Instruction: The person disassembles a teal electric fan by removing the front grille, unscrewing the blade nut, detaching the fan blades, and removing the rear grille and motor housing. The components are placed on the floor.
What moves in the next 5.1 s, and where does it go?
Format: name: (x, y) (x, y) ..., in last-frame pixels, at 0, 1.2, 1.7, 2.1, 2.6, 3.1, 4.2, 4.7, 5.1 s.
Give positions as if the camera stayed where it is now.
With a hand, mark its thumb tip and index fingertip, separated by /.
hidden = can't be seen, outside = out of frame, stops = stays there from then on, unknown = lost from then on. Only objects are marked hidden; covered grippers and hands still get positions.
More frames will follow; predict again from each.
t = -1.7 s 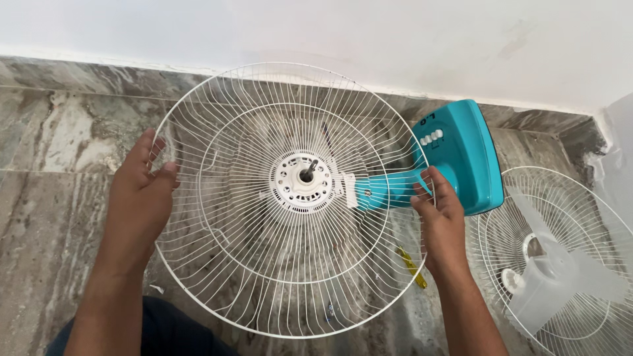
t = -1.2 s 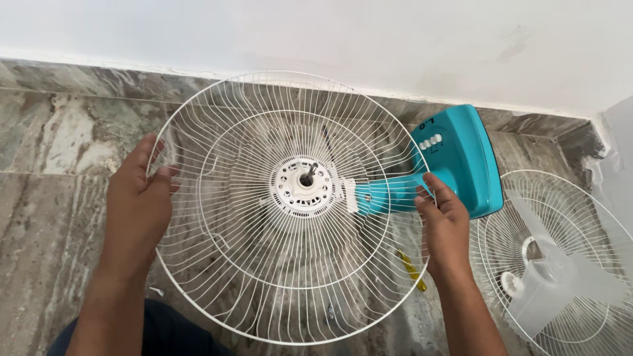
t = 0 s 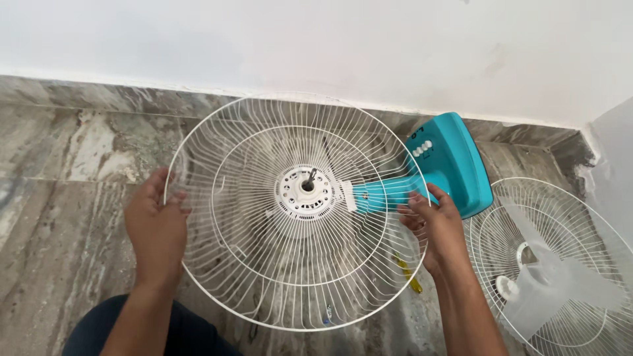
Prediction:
white plastic grille lock nut: (307, 187) (302, 191) (300, 196) (310, 201) (313, 201) stops
left hand: (178, 198)/(169, 168) (304, 190)/(303, 180) (317, 216)/(300, 175) (315, 221)/(311, 187) (305, 220)/(307, 188) (306, 219)/(306, 188) (313, 217)/(310, 184) (319, 224)/(304, 193) (328, 220)/(303, 194)
right hand: (412, 199)/(425, 184) (435, 191)/(409, 189) (418, 206)/(421, 185) (339, 226)/(342, 201) (318, 241)/(333, 203) (313, 244)/(332, 202) (311, 242)/(335, 202) (307, 246)/(334, 199) (306, 246)/(341, 197)

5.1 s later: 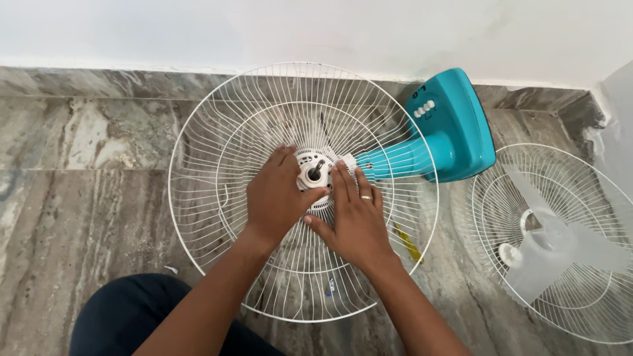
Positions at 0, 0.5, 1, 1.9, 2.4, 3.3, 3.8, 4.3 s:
left hand: (326, 192)/(299, 167) (327, 194)/(312, 157) (319, 196)/(314, 161) (320, 170)/(290, 176) (298, 189)/(293, 174) (315, 194)/(309, 149) (313, 196)/(313, 150) (309, 195)/(297, 165)
right hand: (305, 219)/(338, 169) (312, 224)/(333, 177) (319, 221)/(323, 188) (314, 222)/(334, 172) (316, 226)/(323, 195) (319, 224)/(317, 192) (319, 226)/(317, 193) (322, 222)/(323, 180)

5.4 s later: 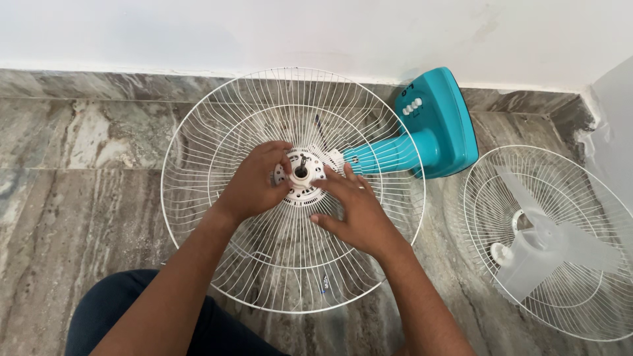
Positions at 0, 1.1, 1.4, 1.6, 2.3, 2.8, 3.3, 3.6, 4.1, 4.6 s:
left hand: (289, 184)/(286, 173) (288, 184)/(293, 150) (290, 183)/(302, 150) (288, 183)/(291, 160) (290, 184)/(300, 155) (290, 182)/(284, 172) (291, 182)/(301, 152) (288, 184)/(285, 166) (290, 184)/(298, 151) (289, 185)/(279, 175)
right hand: (310, 221)/(313, 182) (307, 231)/(304, 192) (308, 225)/(306, 187) (308, 223)/(313, 175) (308, 225)/(310, 184) (307, 227)/(308, 193) (307, 224)/(306, 188) (308, 222)/(317, 170) (308, 223)/(314, 174) (307, 224)/(310, 186)

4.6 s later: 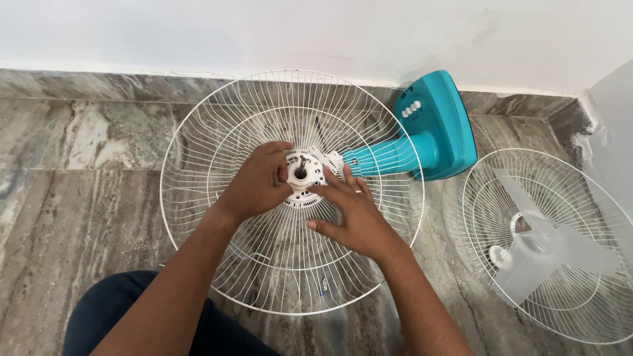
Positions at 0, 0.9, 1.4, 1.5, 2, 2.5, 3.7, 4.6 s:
left hand: (290, 188)/(281, 178) (295, 188)/(299, 147) (297, 185)/(291, 162) (292, 185)/(292, 148) (294, 186)/(302, 154) (296, 187)/(288, 161) (295, 185)/(285, 173) (295, 184)/(288, 162)

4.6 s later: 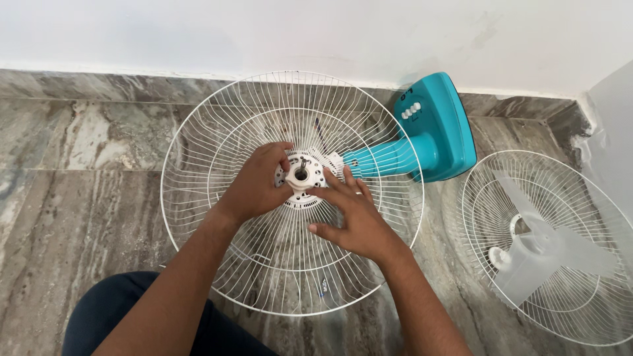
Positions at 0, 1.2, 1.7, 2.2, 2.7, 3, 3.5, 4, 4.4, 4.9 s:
left hand: (295, 186)/(288, 163) (296, 188)/(303, 147) (294, 188)/(297, 162) (296, 188)/(301, 151) (295, 188)/(291, 163) (297, 188)/(295, 150) (294, 188)/(296, 162) (295, 188)/(301, 149) (293, 188)/(299, 161) (294, 189)/(302, 151)
right hand: (308, 230)/(309, 192) (307, 230)/(307, 191) (308, 228)/(317, 175) (309, 231)/(311, 190) (309, 231)/(315, 179) (306, 234)/(306, 196) (307, 230)/(316, 176) (308, 231)/(306, 192) (307, 230)/(305, 194) (308, 231)/(306, 189)

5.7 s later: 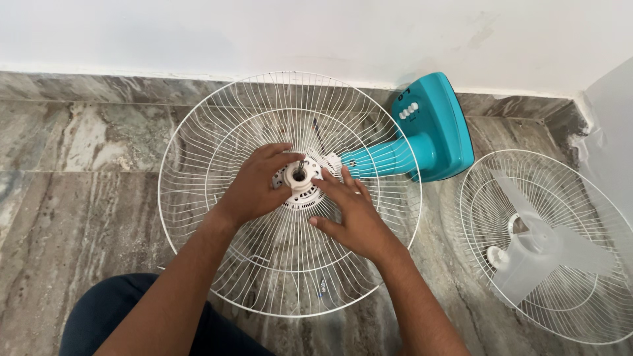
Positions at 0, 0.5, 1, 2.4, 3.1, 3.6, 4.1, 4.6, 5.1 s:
left hand: (291, 191)/(299, 158) (291, 187)/(288, 154) (292, 187)/(301, 156) (292, 188)/(294, 161) (291, 189)/(299, 156) (291, 189)/(291, 156) (290, 189)/(294, 160) (290, 189)/(292, 167) (307, 197)/(294, 164)
right hand: (310, 224)/(313, 181) (307, 230)/(303, 192) (308, 226)/(308, 187) (307, 228)/(311, 178) (306, 229)/(308, 187) (305, 232)/(304, 190) (304, 234)/(302, 198) (305, 235)/(307, 193) (305, 234)/(307, 192)

